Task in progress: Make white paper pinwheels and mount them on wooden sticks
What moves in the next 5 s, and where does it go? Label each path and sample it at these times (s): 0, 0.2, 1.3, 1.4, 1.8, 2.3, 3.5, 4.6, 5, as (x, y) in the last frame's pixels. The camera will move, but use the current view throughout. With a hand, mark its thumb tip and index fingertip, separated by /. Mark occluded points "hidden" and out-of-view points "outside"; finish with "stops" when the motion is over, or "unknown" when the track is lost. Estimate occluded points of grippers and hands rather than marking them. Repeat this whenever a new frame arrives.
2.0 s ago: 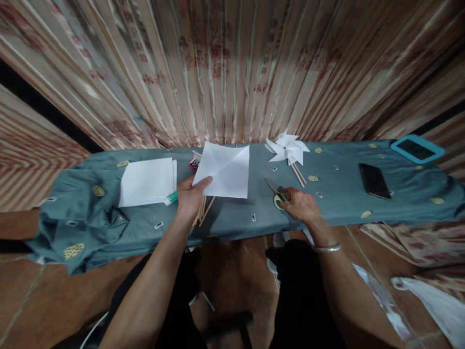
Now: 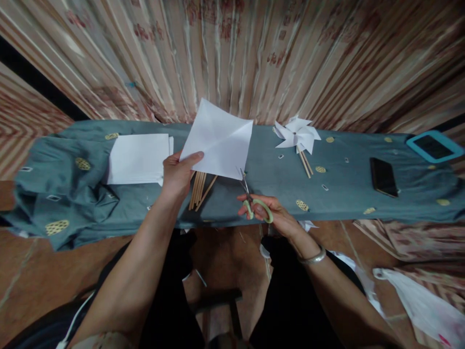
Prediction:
creased white paper square: (220, 142) (223, 143) (226, 149) (225, 150) (226, 151) (225, 150) (234, 157) (237, 161) (236, 161)
left hand: (205, 154)/(199, 149) (208, 156)/(202, 150) (210, 158)/(205, 153) (209, 158)/(205, 153) (208, 158)/(204, 153) (208, 158)/(203, 153) (217, 164)/(213, 160) (221, 168)/(217, 164) (221, 169)/(217, 164)
right hand: (251, 205)/(237, 200) (252, 205)/(238, 199) (249, 210)/(237, 201) (248, 210)/(237, 202) (247, 212)/(237, 202) (246, 211)/(237, 202) (247, 210)/(239, 201) (248, 209)/(246, 211) (247, 209)/(248, 212)

